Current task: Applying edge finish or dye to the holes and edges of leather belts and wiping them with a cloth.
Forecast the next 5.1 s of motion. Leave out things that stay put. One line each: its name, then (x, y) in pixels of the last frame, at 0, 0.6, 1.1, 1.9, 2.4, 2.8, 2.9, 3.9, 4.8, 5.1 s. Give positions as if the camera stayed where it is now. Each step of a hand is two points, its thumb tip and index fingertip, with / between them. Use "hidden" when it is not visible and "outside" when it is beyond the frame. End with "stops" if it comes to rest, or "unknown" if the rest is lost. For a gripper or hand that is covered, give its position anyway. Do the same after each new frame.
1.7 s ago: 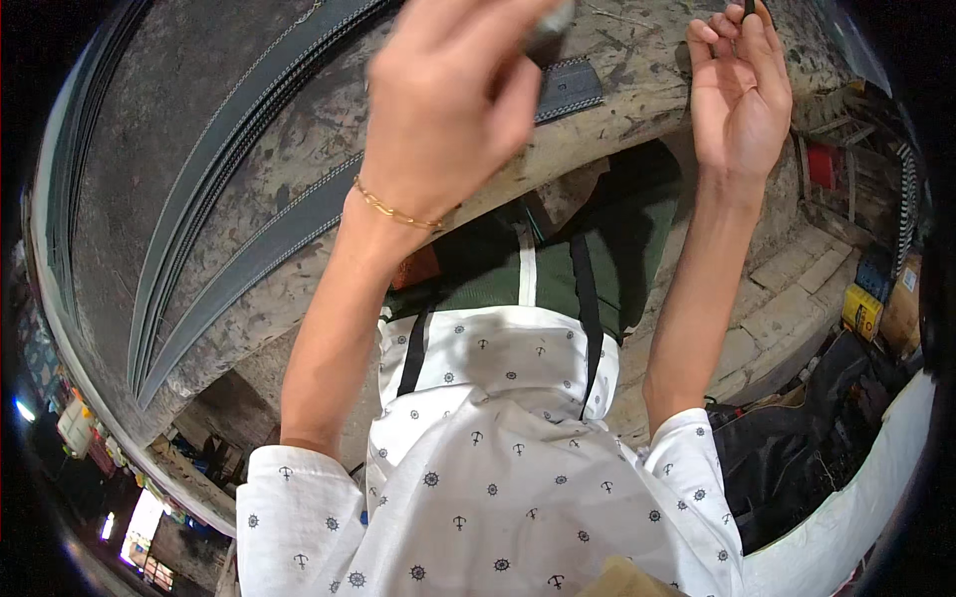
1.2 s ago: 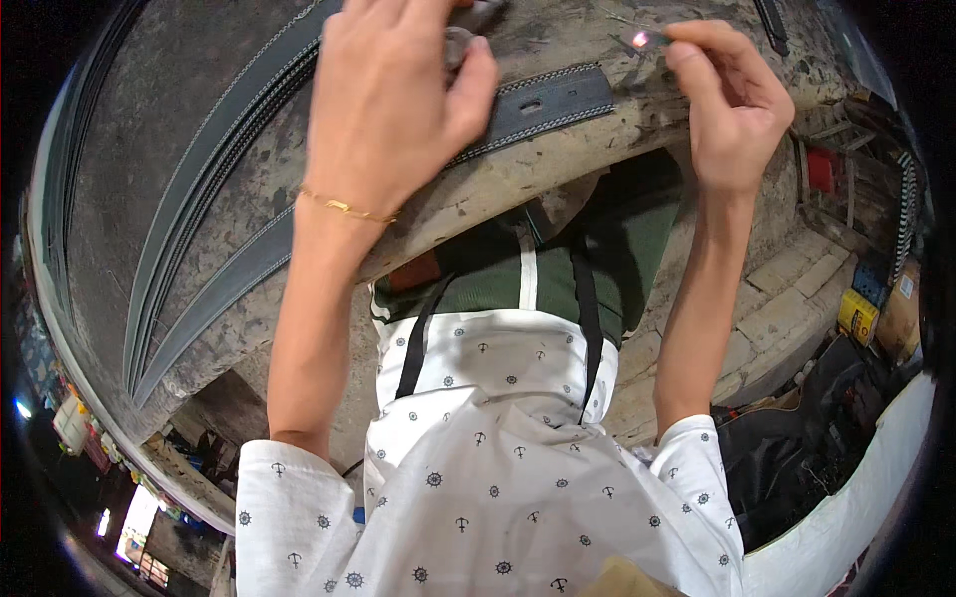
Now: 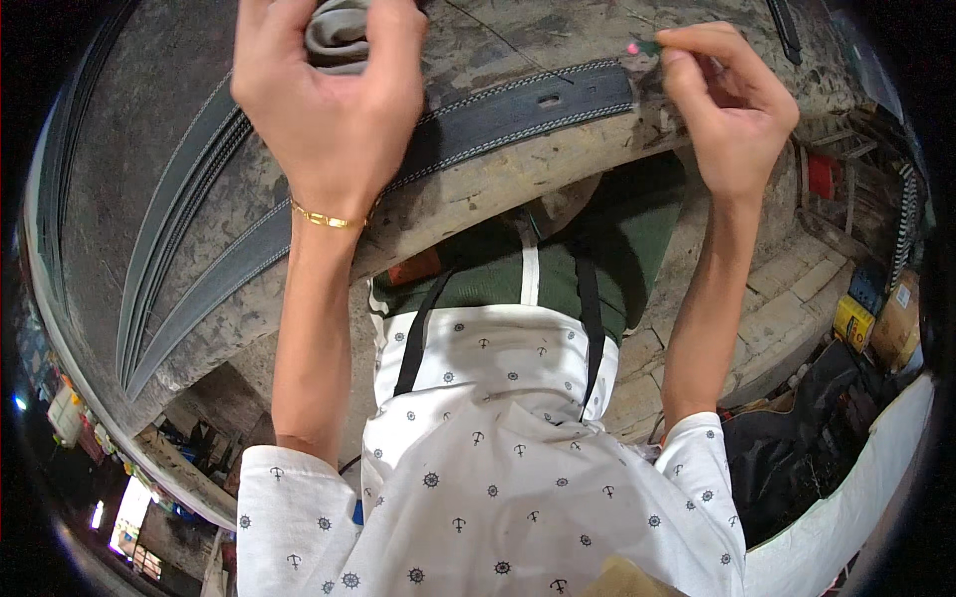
grey cloth rag: (341, 33) (529, 15) (450, 22) (450, 22) (450, 22) (450, 22) (450, 22) (450, 22) (450, 22) (482, 15)
small green stick with glowing tip: (645, 48) (718, 24) (708, 22) (699, 18) (688, 84) (667, 95) (667, 95) (622, 114) (616, 110) (739, 130)
left hand: (396, 2)/outside (593, 108)/(620, 75) (549, 90)/(615, 60) (605, 115)/(617, 100) (592, 106)/(604, 90) (581, 105)/(594, 91) (579, 104)/(591, 90) (567, 106)/(582, 90) (565, 105)/(577, 87) (467, 68)/(472, 30)
right hand: (679, 54)/(668, 36) (751, 49)/(744, 24) (732, 42)/(728, 20) (725, 40)/(719, 17) (702, 97)/(701, 80) (680, 119)/(683, 98) (677, 118)/(683, 101) (632, 127)/(652, 120) (629, 127)/(647, 116) (746, 143)/(754, 129)

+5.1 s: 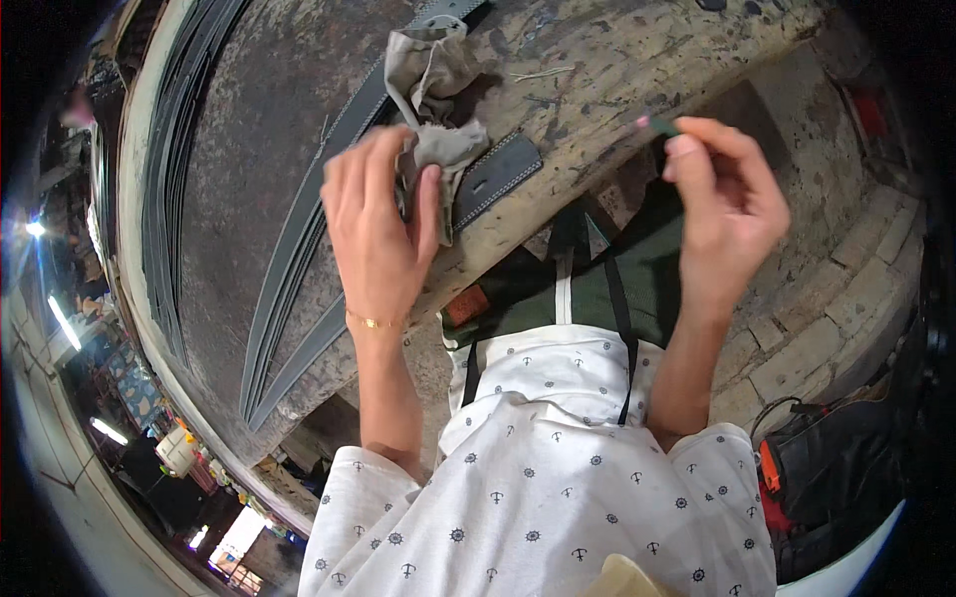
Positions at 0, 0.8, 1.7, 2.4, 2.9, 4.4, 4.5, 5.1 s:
grey cloth rag: (436, 119) (549, 112) (486, 87) (463, 105) (465, 106) (427, 118) (415, 115) (406, 123)
small green stick with glowing tip: (659, 127) (684, 79) (702, 81) (584, 138) (588, 134) (728, 135) (727, 134) (710, 151)
left hand: (428, 175)/(417, 152) (535, 180)/(542, 165) (516, 167)/(519, 128) (452, 139)/(427, 124) (453, 137)/(429, 123) (430, 147)/(393, 132) (462, 156)/(436, 133) (512, 171)/(501, 142)
right hand: (672, 136)/(673, 118) (693, 88)/(686, 73) (718, 86)/(705, 66) (598, 132)/(591, 119) (600, 130)/(592, 117) (738, 139)/(722, 126) (737, 139)/(721, 125) (718, 155)/(704, 142)

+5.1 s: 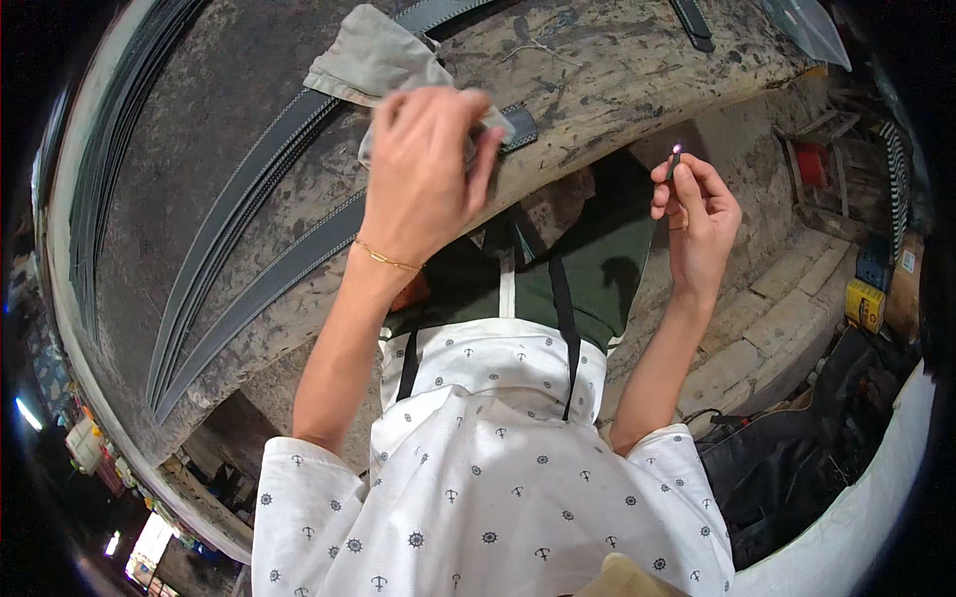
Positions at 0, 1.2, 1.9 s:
grey cloth rag: (400, 82) (400, 78) (523, 73)
small green stick with glowing tip: (674, 161) (619, 111) (707, 119)
left hand: (499, 145)/(499, 114) (415, 114)/(383, 51) (529, 124)/(516, 63)
right hand: (681, 165)/(669, 153) (633, 139)/(632, 122) (721, 134)/(727, 137)

